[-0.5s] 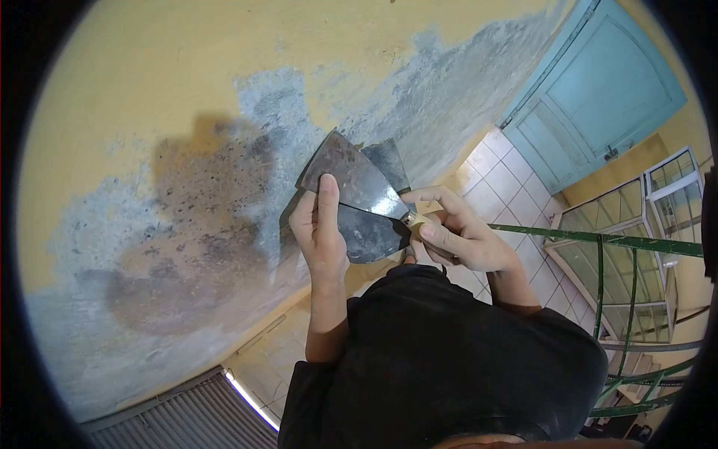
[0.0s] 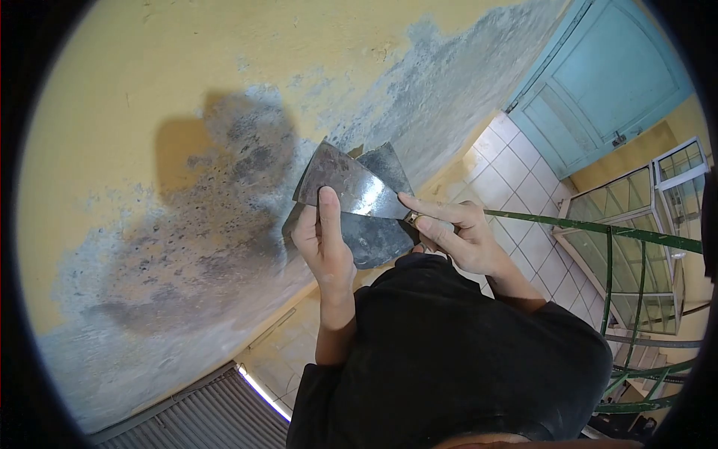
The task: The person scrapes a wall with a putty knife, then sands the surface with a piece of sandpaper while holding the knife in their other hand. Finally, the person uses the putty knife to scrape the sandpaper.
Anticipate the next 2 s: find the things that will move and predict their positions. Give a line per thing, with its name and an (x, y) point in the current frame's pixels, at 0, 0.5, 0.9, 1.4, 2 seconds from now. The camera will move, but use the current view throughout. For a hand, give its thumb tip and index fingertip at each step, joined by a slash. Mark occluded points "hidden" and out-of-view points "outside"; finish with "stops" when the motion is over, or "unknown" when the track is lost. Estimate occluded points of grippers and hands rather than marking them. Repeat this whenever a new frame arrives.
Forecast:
right hand: (423, 224)/(402, 196) (420, 216)/(400, 192) (408, 201)/(386, 178) (420, 219)/(402, 197) (417, 217)/(399, 193)

